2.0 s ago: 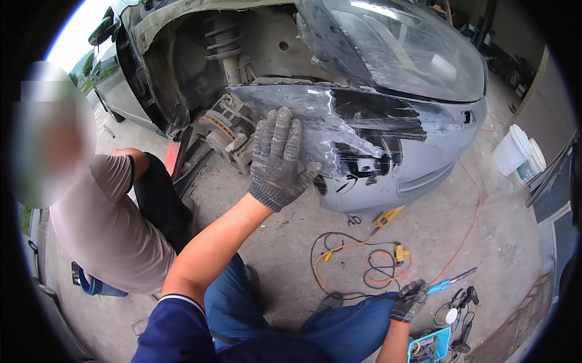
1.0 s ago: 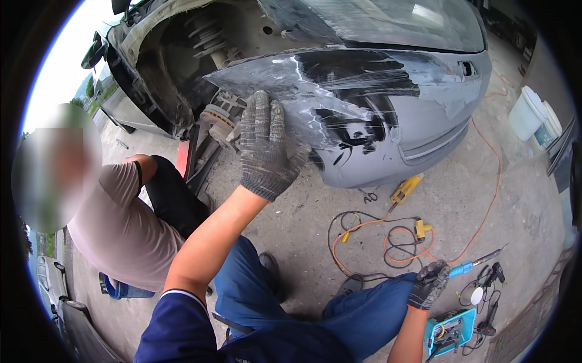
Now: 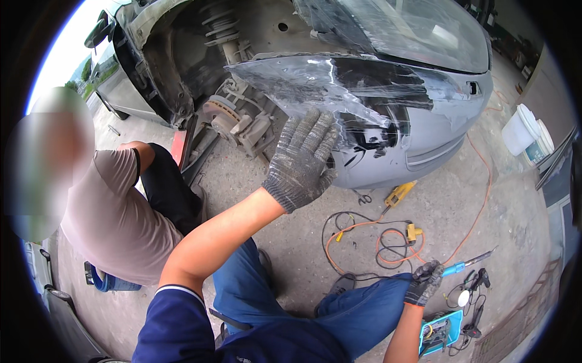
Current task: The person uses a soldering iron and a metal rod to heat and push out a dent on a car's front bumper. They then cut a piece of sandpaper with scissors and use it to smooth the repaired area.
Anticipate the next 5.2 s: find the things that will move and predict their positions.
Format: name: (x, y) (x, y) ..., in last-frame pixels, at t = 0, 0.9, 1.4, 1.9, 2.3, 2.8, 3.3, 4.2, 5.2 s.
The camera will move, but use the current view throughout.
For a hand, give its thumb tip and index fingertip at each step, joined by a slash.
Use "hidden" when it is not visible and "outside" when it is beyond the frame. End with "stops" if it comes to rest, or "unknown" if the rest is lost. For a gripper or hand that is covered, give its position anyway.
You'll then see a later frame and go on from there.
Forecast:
blue-handled soldering iron: (457, 267) (459, 272) (461, 273) (465, 282) (483, 275) (448, 225) (365, 197) (350, 176) (351, 166)
yellow-handled metal rod (screwdriver): (341, 234) (341, 234) (336, 235) (348, 246) (333, 183) (254, 127) (249, 125) (248, 125) (250, 116)
left hand: (331, 172)/(337, 127) (330, 235)/(329, 226) (338, 250)/(338, 242) (340, 249)/(343, 243) (311, 192)/(331, 180) (247, 138)/(237, 122) (245, 132)/(239, 119) (243, 130)/(235, 117) (245, 122)/(239, 110)
right hand: (442, 266)/(435, 264) (443, 275)/(437, 267) (446, 280)/(438, 272) (449, 281)/(442, 275) (464, 266)/(463, 263) (422, 249)/(422, 230) (352, 219)/(355, 212) (345, 198)/(344, 196) (345, 189)/(352, 190)

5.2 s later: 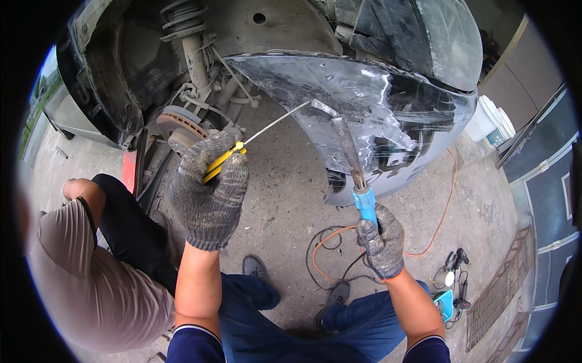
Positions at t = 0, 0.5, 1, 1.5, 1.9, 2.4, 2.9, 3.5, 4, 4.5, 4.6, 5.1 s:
blue-handled soldering iron: (362, 192) (365, 188) (369, 185) (370, 182) (373, 185) (375, 177) (373, 176) (370, 180) (369, 176) (365, 175) stops
right hand: (361, 221)/(363, 218) (362, 216)/(366, 202) (368, 212)/(371, 196) (369, 209)/(375, 191) (371, 212)/(377, 191) (373, 202)/(381, 182) (371, 201)/(379, 181) (370, 205)/(374, 188) (365, 200)/(372, 184) (360, 199)/(366, 185) (359, 201)/(365, 186) (363, 201)/(366, 192)

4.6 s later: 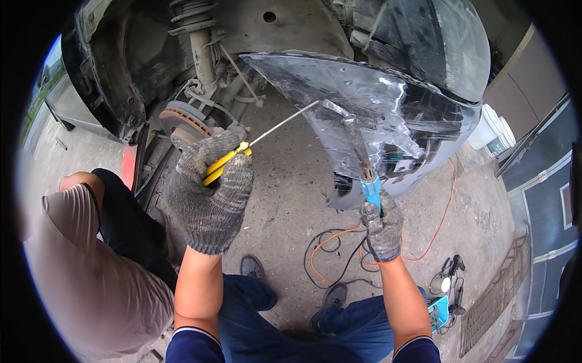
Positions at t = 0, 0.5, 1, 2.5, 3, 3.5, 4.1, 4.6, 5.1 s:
yellow-handled metal rod (screwdriver): (246, 146) (250, 148) (256, 147) stops
left hand: (242, 158)/(231, 142) (244, 160)/(233, 142) (253, 161)/(242, 142) (254, 158)/(243, 143) stops
right hand: (363, 205)/(369, 191) (367, 205)/(370, 196) (365, 207)/(369, 196) (373, 210)/(381, 191) (371, 211)/(378, 194) (369, 214)/(373, 198) (364, 216)/(368, 202) stops

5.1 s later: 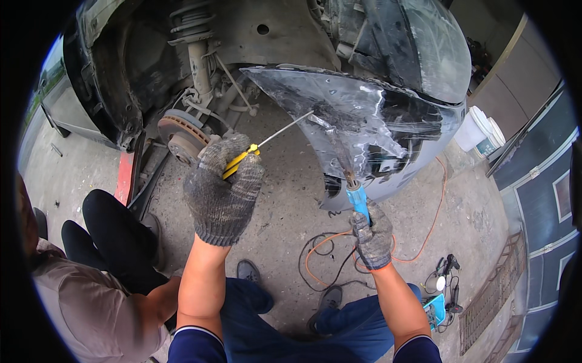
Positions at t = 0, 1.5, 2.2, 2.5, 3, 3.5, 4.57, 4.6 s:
blue-handled soldering iron: (355, 188) (365, 202) (363, 196) (362, 192) (361, 187) (363, 186) (373, 199) (370, 198)
right hand: (354, 215)/(356, 204) (361, 225)/(360, 216) (358, 221)/(362, 209) (360, 216)/(366, 200) (362, 212)/(369, 195) (362, 210)/(372, 191) (367, 223)/(374, 208) (367, 223)/(372, 208)

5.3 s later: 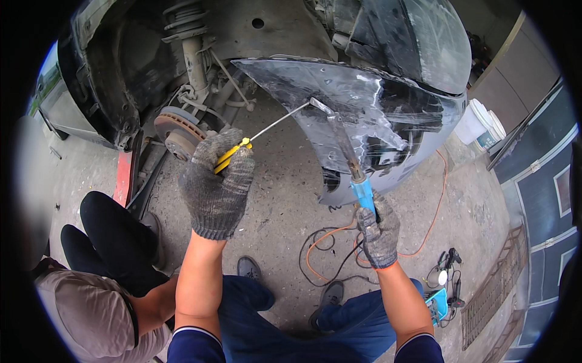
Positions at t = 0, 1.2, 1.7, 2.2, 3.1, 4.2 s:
blue-handled soldering iron: (360, 181) (362, 182) (361, 185) (356, 188) (358, 191) (357, 195)
right hand: (362, 208)/(362, 194) (364, 208)/(365, 192) (362, 212)/(361, 198) (359, 214)/(358, 206) (361, 222)/(360, 212) (359, 229)/(362, 213)

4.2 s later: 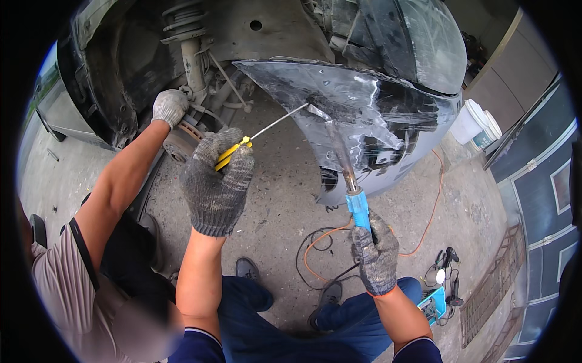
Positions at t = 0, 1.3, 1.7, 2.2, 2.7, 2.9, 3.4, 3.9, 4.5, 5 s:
blue-handled soldering iron: (355, 194) (432, 244) (447, 261) stops
yellow-handled metal rod (screwdriver): (248, 140) (244, 142) (232, 143) (229, 142) (228, 139) (228, 140) (230, 139) (239, 149) (271, 155) (277, 150)
left hand: (245, 151)/(236, 137) (244, 152)/(237, 137) (231, 153)/(222, 139) (226, 152)/(217, 137) (221, 148)/(215, 137) (219, 148)/(215, 138) (226, 150)/(219, 139) (237, 157)/(228, 143) (281, 165)/(271, 139) (298, 156)/(277, 120)
right hand: (358, 228)/(360, 212) (411, 257)/(414, 252) (434, 263)/(429, 268) (437, 265)/(434, 265) stops

